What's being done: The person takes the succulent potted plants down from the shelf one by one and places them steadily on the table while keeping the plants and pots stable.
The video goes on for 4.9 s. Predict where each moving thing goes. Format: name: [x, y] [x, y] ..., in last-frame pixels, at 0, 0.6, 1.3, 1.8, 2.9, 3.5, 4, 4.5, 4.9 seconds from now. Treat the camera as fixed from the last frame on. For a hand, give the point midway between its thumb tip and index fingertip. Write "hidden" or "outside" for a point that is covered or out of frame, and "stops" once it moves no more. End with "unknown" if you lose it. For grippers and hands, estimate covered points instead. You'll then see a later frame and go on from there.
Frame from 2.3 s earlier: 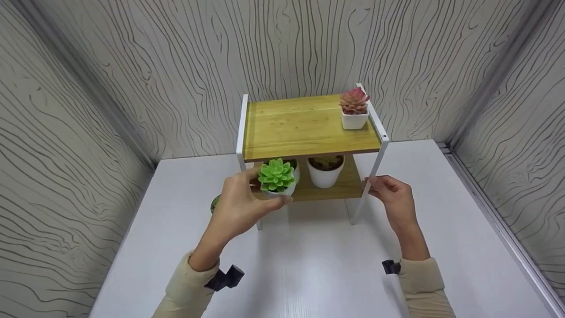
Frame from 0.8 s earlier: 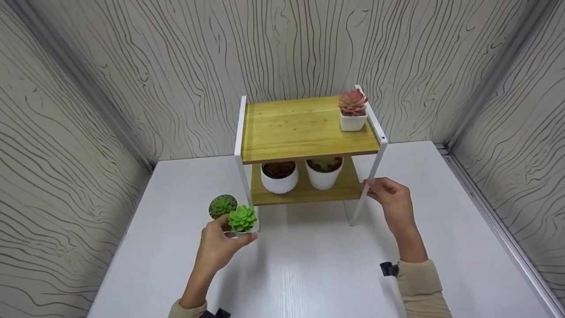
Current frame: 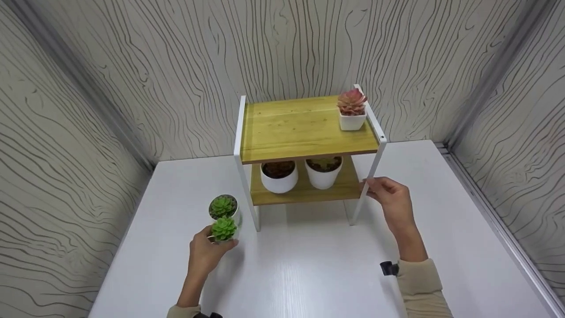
left hand: [235, 241] [229, 249] [229, 250] [229, 252] [227, 250] [223, 246] [226, 231] [230, 220] [235, 212]
right hand: [372, 188] [372, 188] [371, 188] [372, 188] [372, 189] [372, 189] [373, 189] [387, 181] [393, 178]

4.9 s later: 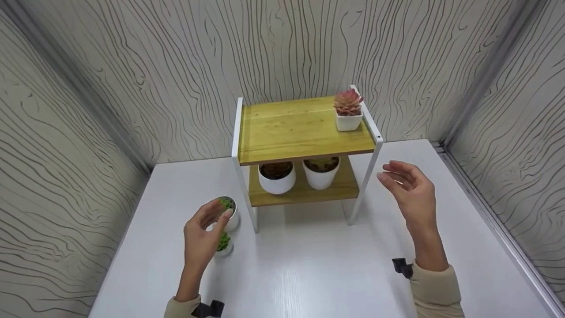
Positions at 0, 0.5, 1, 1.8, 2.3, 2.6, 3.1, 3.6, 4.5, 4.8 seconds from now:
left hand: [233, 213] [240, 194] [246, 188] stops
right hand: [390, 177] [393, 173] [392, 165] [366, 140] [358, 130] [355, 127] [353, 120] [350, 119] [345, 122] [345, 122]

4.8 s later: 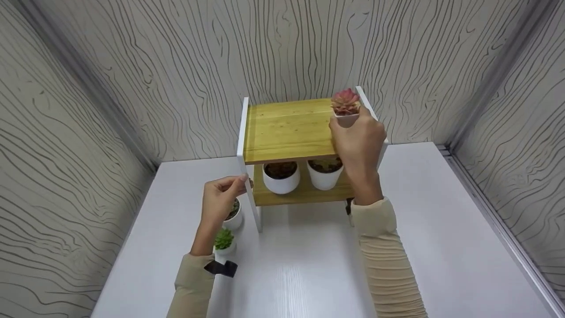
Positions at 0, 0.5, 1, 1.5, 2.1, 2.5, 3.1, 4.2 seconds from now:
red succulent in square white pot: [346, 109] [346, 106] [347, 109] [350, 120] [362, 140] [371, 159] [388, 173] [410, 175]
right hand: [350, 123] [350, 120] [350, 123] [355, 133] [367, 154] [379, 174] [396, 189] [418, 188]

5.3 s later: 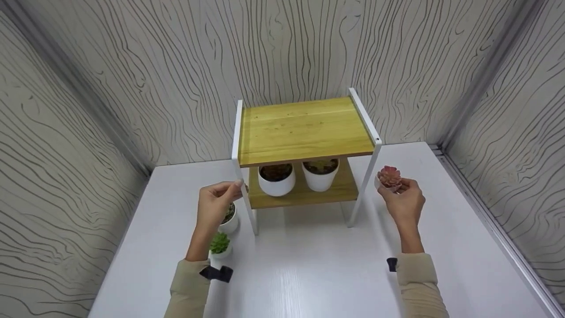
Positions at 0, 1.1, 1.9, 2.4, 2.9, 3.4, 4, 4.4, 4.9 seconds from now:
red succulent in square white pot: [388, 179] [383, 188] stops
right hand: [396, 190] [390, 199] [389, 203] [389, 205] [390, 203] [392, 201] [397, 204] [398, 210] [393, 209]

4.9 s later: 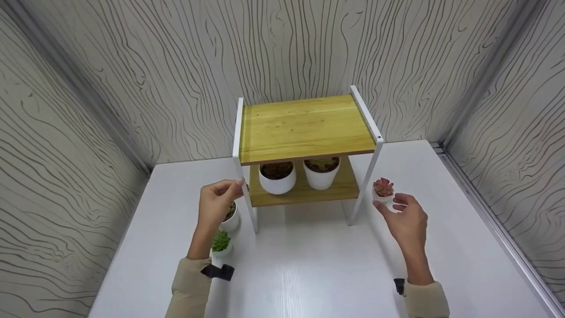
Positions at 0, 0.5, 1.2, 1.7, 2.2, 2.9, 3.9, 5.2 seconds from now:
right hand: [394, 207] [388, 205] [366, 198] [351, 195] [344, 190] [340, 179] [330, 170] [328, 167]

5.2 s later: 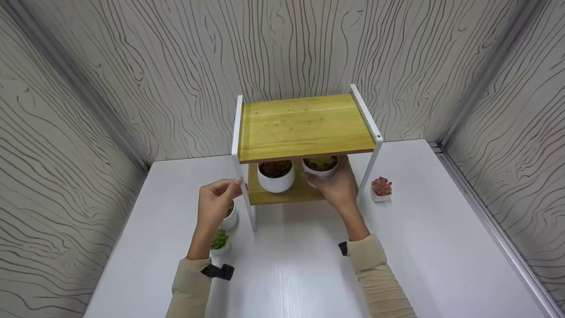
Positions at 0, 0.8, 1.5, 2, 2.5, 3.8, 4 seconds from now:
yellow-green succulent in tapered round white pot: [320, 170] [321, 170] [323, 171] [327, 176] [333, 188] [388, 211] [392, 206]
right hand: [327, 165] [330, 167] [330, 171] [332, 182] [337, 198] [391, 220] [396, 217]

